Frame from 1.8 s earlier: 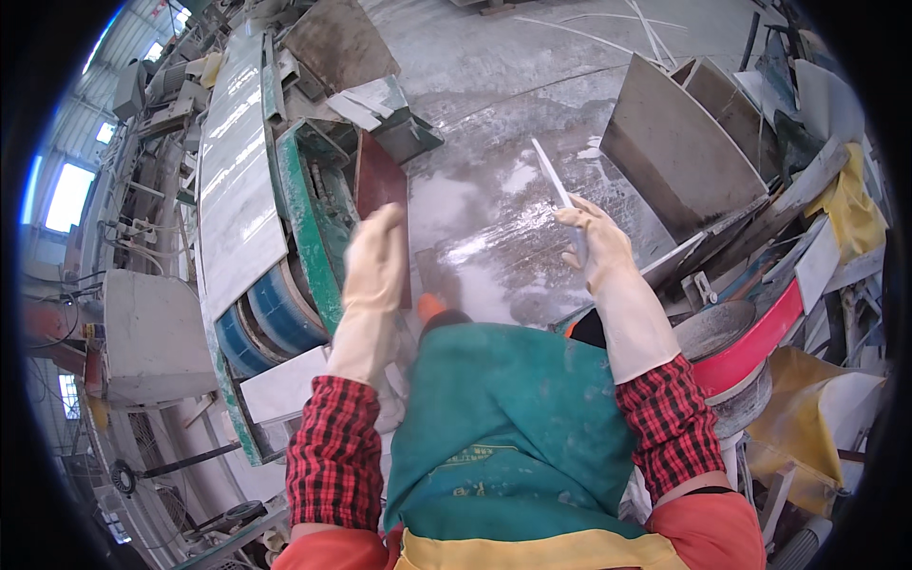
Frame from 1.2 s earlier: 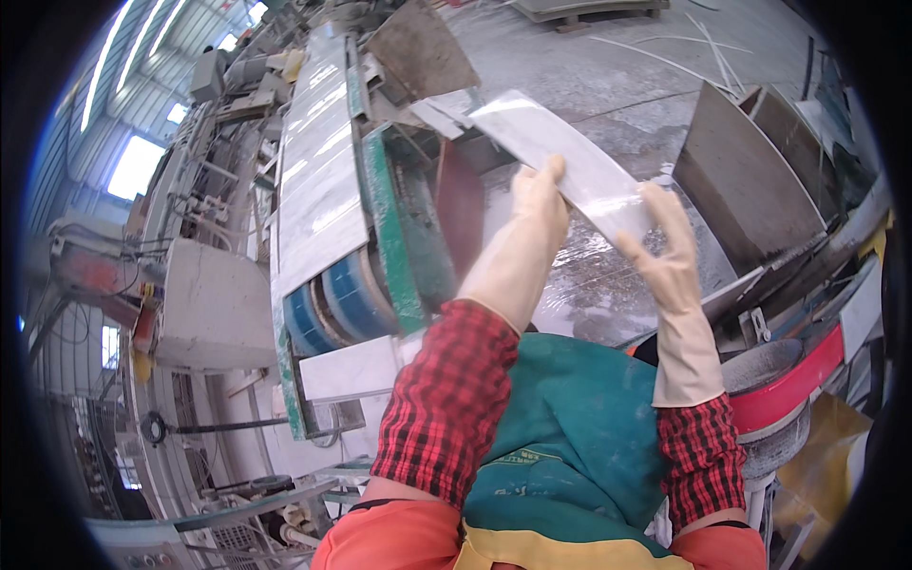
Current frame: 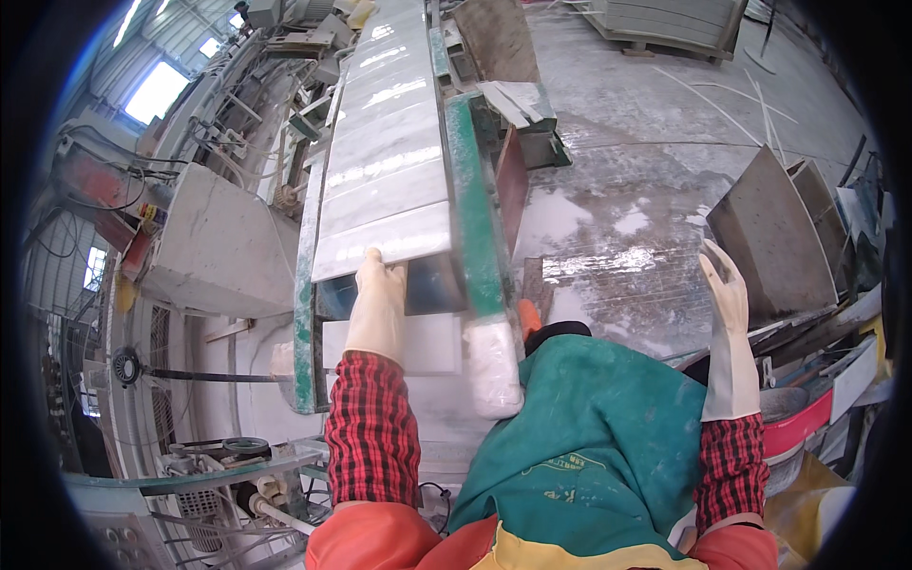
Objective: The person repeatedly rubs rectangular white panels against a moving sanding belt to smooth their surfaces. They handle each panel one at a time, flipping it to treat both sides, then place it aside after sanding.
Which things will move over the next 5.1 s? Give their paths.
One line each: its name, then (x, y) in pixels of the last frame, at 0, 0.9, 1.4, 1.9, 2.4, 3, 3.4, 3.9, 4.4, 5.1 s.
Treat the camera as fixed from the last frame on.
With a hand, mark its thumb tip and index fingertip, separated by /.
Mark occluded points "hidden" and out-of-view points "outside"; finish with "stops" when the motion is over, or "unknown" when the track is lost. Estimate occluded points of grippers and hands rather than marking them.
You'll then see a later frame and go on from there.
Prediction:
white rectangular stone panel: (382, 241) (383, 241) (384, 214) stops
white rectangular stone panel: (854, 376) (854, 376) (854, 376) (854, 376) (854, 376) (854, 376) (847, 379) (847, 322) (720, 274) (723, 213)
left hand: (366, 247)/(376, 244) (367, 257)/(374, 271) (480, 230)/(476, 203) (499, 243)/(497, 216) (501, 243)/(500, 216) (492, 242)/(492, 215) (500, 250)/(498, 221) (503, 245)/(502, 220) (490, 249)/(493, 224) (713, 211)/(709, 214)
right hand: (701, 259)/(704, 242) (801, 315)/(810, 303) (800, 390)/(811, 391) (800, 402)/(812, 401) (795, 406)/(808, 405) (808, 397)/(824, 402) (804, 387)/(827, 392) (855, 319)/(844, 324) (728, 259)/(717, 271) (712, 284)/(732, 245)

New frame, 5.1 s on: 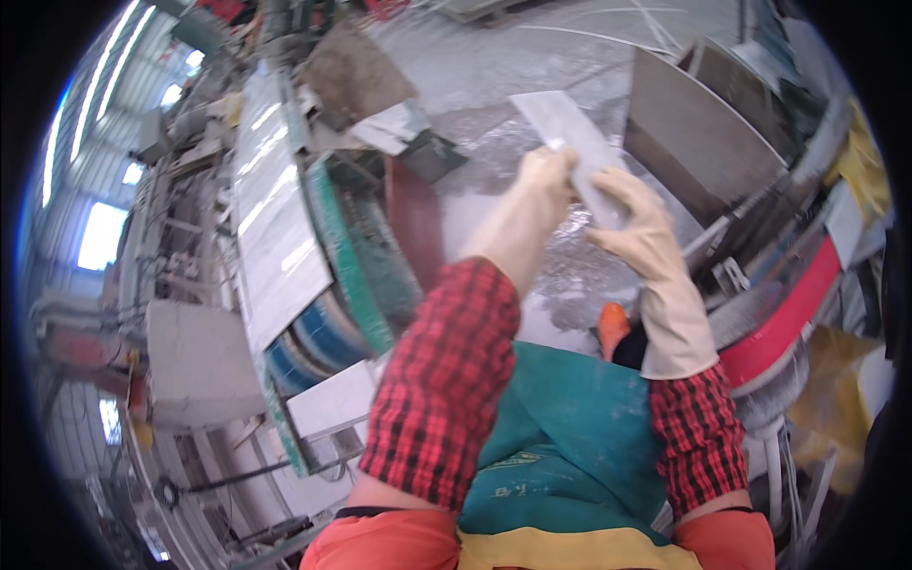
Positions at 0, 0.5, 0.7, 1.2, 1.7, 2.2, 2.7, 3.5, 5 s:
white rectangular stone panel: (574, 150) (310, 244) (289, 336) (309, 329) (309, 327) (306, 323) (306, 325) (293, 309) (293, 309)
left hand: (572, 150)/(575, 154) (293, 260)/(302, 248) (279, 350)/(286, 339) (304, 345)/(306, 338) (299, 341)/(308, 331) (301, 337)/(316, 337) (296, 343)/(308, 349) (374, 276)/(365, 251) (372, 276)/(364, 253)
right hand: (592, 231)/(600, 178) (615, 185)/(627, 161) (604, 188)/(613, 163) (597, 192)/(607, 169) (598, 191)/(604, 167) (596, 191)/(603, 169) (717, 189)/(729, 166) (819, 249)/(825, 247) (802, 259)/(818, 251)

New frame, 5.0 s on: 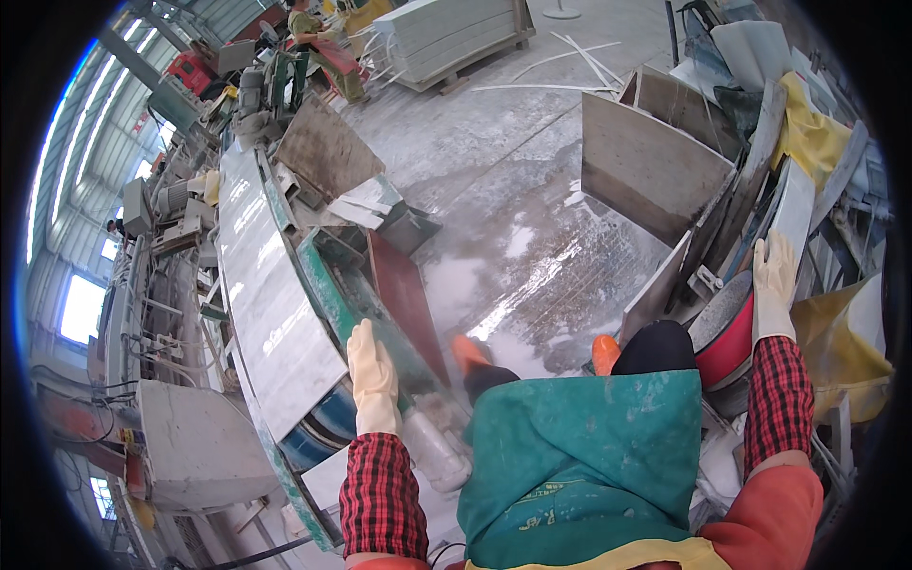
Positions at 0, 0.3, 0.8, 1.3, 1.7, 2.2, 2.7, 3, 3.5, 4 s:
white rectangular stone panel: (791, 214) (791, 214) (791, 214) (791, 214) (791, 214) (791, 214) (781, 227) (782, 211) (583, 238) (559, 214)
left hand: (377, 343)/(367, 321) (377, 343)/(367, 322) (378, 342)/(368, 321) (381, 339)/(371, 319) (380, 340)/(371, 321) (384, 338)/(373, 317) (392, 334)/(378, 315) (385, 338)/(370, 320) (382, 342)/(369, 321) (486, 249)/(484, 252)
right hand: (763, 243)/(776, 231) (762, 246)/(774, 233) (760, 250)/(771, 238) (757, 256)/(769, 243) (754, 261)/(766, 247) (749, 266)/(761, 254) (768, 264)/(790, 246) (782, 183)/(781, 189) (601, 230)/(601, 231) (562, 258)/(563, 230)

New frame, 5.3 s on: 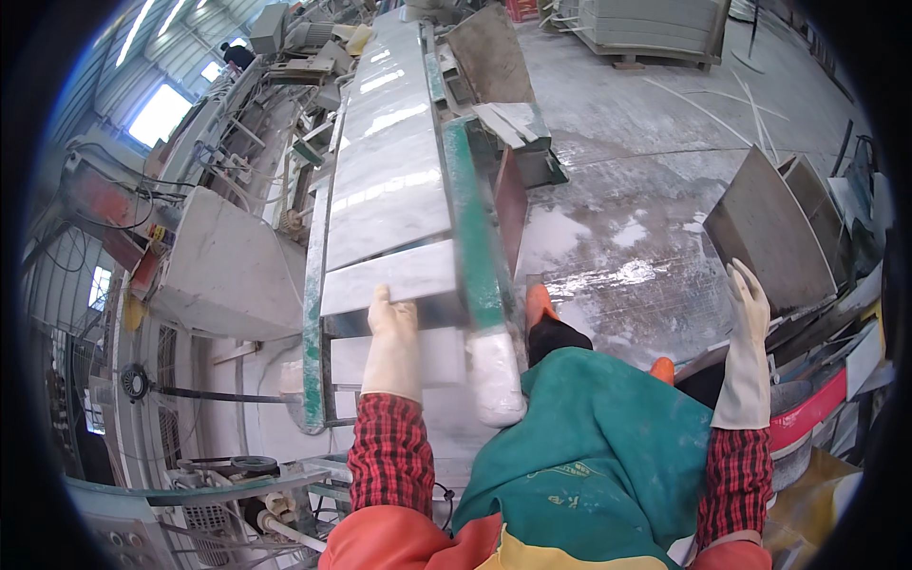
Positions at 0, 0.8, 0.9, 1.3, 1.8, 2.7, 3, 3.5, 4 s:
left hand: (373, 283)/(384, 278) (379, 276)/(394, 278) (381, 274)/(396, 281) (376, 288)/(381, 306) (498, 239)/(489, 203) (499, 245)/(489, 217) stops
right hand: (736, 271)/(734, 260) (728, 262)/(723, 253) (727, 262)/(722, 253) (757, 271)/(757, 260) (832, 367)/(844, 361) (839, 369)/(850, 368) (837, 370)/(849, 368) stops

